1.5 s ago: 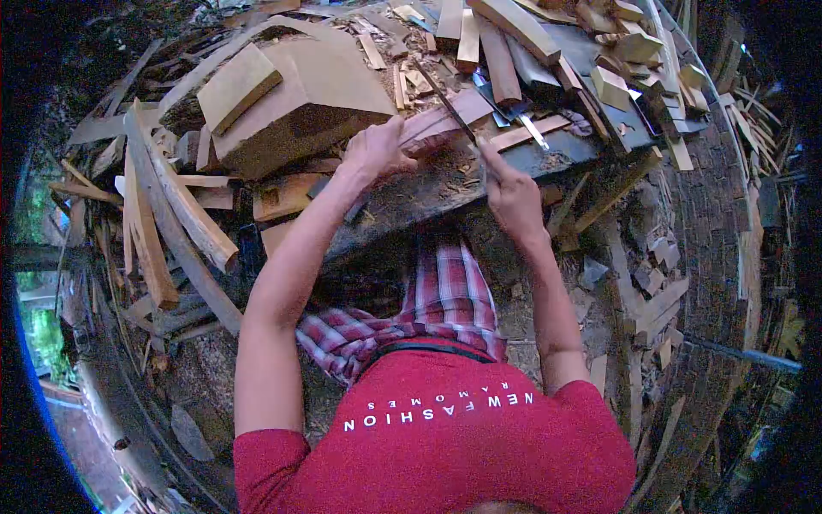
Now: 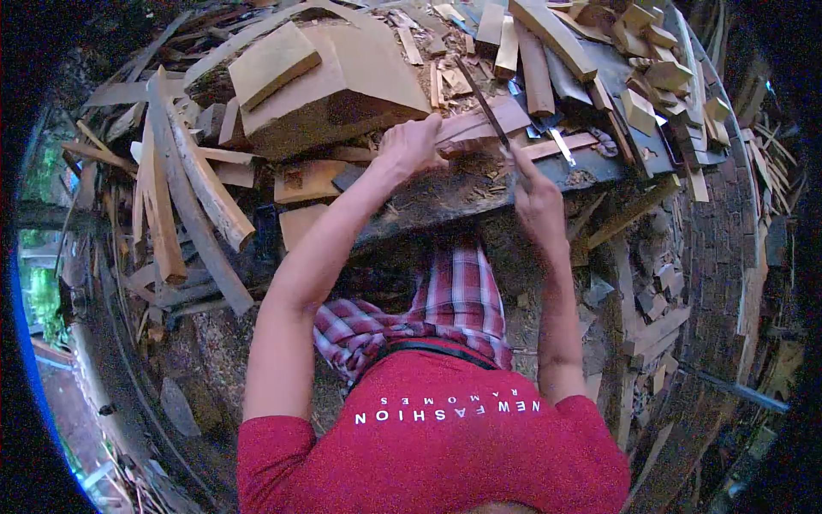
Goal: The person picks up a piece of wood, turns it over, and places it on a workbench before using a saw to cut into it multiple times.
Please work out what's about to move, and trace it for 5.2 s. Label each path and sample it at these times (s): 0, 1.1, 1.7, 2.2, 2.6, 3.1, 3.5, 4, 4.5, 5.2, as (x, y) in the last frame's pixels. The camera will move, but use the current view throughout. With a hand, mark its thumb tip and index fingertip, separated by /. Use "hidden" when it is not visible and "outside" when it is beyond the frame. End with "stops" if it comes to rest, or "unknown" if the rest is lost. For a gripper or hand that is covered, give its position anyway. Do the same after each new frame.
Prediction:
pinkish wooden plank: (473, 126) (449, 121) (469, 130) (466, 134) (472, 127) (473, 118) stops
narrow-bladed hand saw: (493, 121) (537, 143) (514, 140) (506, 129) (500, 127) (500, 117) (498, 117) (502, 125) (502, 129) (491, 105)
left hand: (443, 165)/(430, 131) (425, 115)/(454, 134) (461, 133)/(463, 124) (456, 126)/(460, 115) (467, 159)/(462, 108) (454, 148)/(456, 99) stops
right hand: (521, 184)/(516, 142) (547, 227)/(558, 190) (535, 217)/(539, 181) (525, 196)/(529, 158) (521, 194)/(521, 160) (523, 184)/(521, 150) (519, 184)/(517, 149) (521, 190)/(520, 153) (525, 198)/(520, 160) (516, 162)/(511, 124)

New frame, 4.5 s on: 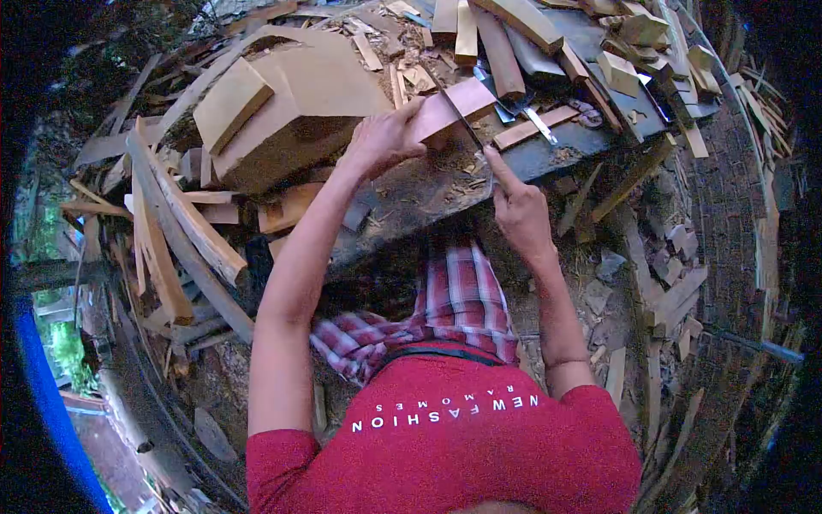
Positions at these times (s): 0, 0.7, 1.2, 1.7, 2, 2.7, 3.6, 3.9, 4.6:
narrow-bladed hand saw: (464, 122) (447, 100) (448, 100) (447, 102) (460, 119) (451, 104) (467, 120) (466, 118) (454, 107)
right hand: (501, 190)/(488, 151) (484, 154)/(471, 116) (481, 152)/(470, 114) (485, 156)/(471, 118) (495, 181)/(486, 143) (485, 157)/(476, 123) (507, 190)/(502, 151) (499, 180)/(498, 142) (486, 166)/(480, 131)

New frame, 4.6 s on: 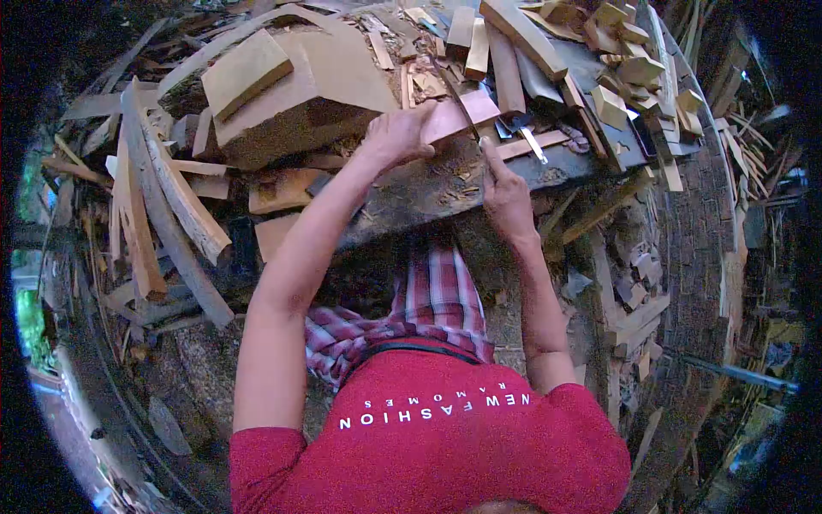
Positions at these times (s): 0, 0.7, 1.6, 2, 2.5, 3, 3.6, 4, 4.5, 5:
right hand: (487, 174)/(486, 141) (491, 191)/(493, 158) (494, 184)/(493, 154) (486, 168)/(487, 135) (490, 169)/(489, 138) (491, 180)/(492, 151) (495, 186)/(494, 156) (498, 191)/(499, 158) (494, 178)/(495, 151) (488, 171)/(487, 140)

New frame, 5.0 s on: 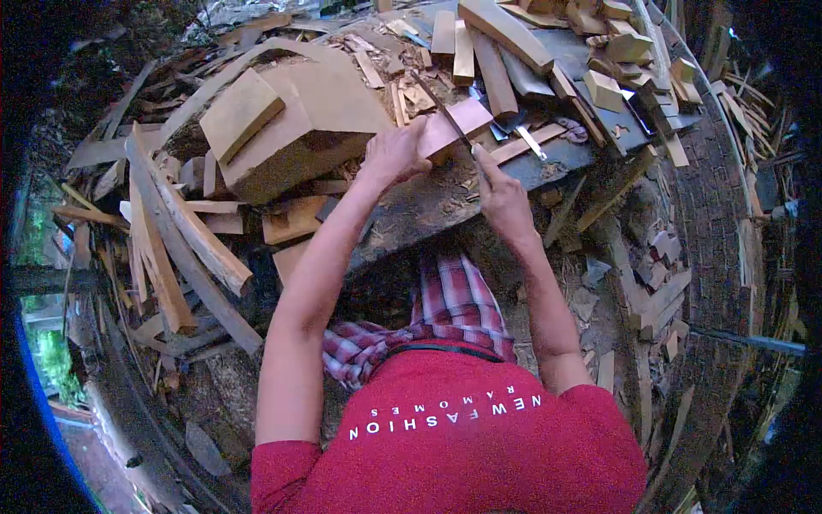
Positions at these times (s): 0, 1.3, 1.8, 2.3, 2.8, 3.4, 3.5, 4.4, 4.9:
narrow-bladed hand saw: (453, 125) (456, 128) (453, 126) (453, 124) (455, 128) (462, 140) (476, 140) (471, 131) (462, 138)
right hand: (485, 178)/(480, 148) (485, 179)/(480, 150) (480, 174)/(475, 141) (483, 176)/(478, 146) (485, 181)/(480, 152) (492, 196)/(490, 163) (503, 205)/(504, 171) (498, 184)/(506, 162) (493, 186)/(489, 160)

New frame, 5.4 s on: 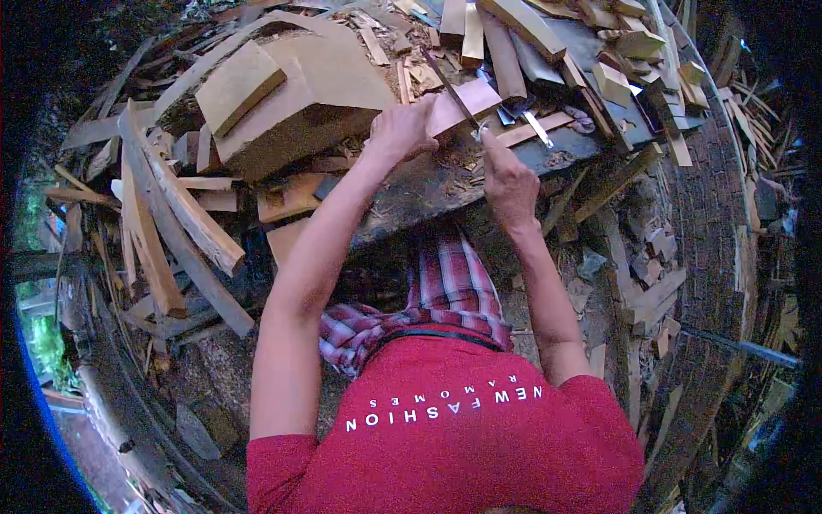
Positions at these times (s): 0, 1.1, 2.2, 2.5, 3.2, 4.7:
right hand: (493, 158)/(485, 129) (500, 178)/(496, 152) (495, 167)/(491, 137) (500, 178)/(496, 149) (493, 162)/(487, 133) (489, 153)/(482, 126)

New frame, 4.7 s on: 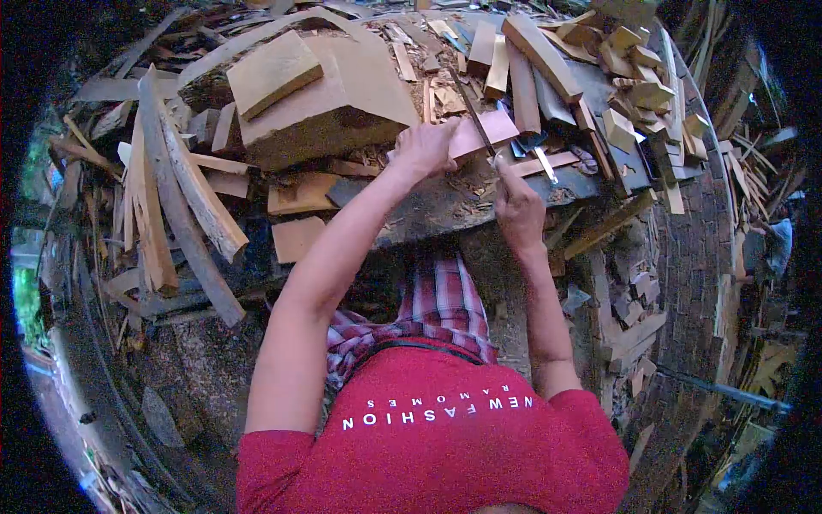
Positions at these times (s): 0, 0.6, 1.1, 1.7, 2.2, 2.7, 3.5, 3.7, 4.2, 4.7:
narrow-bladed hand saw: (482, 131) (489, 144) (490, 145) (495, 153) (496, 156) (496, 155) (486, 134) (495, 154) stops
right hand: (503, 181)/(501, 155) (510, 204)/(509, 172) (510, 205)/(509, 176) (516, 215)/(516, 184) (515, 215)/(516, 188) (515, 216)/(516, 189) (505, 187)/(506, 164) (514, 216)/(516, 188) stops

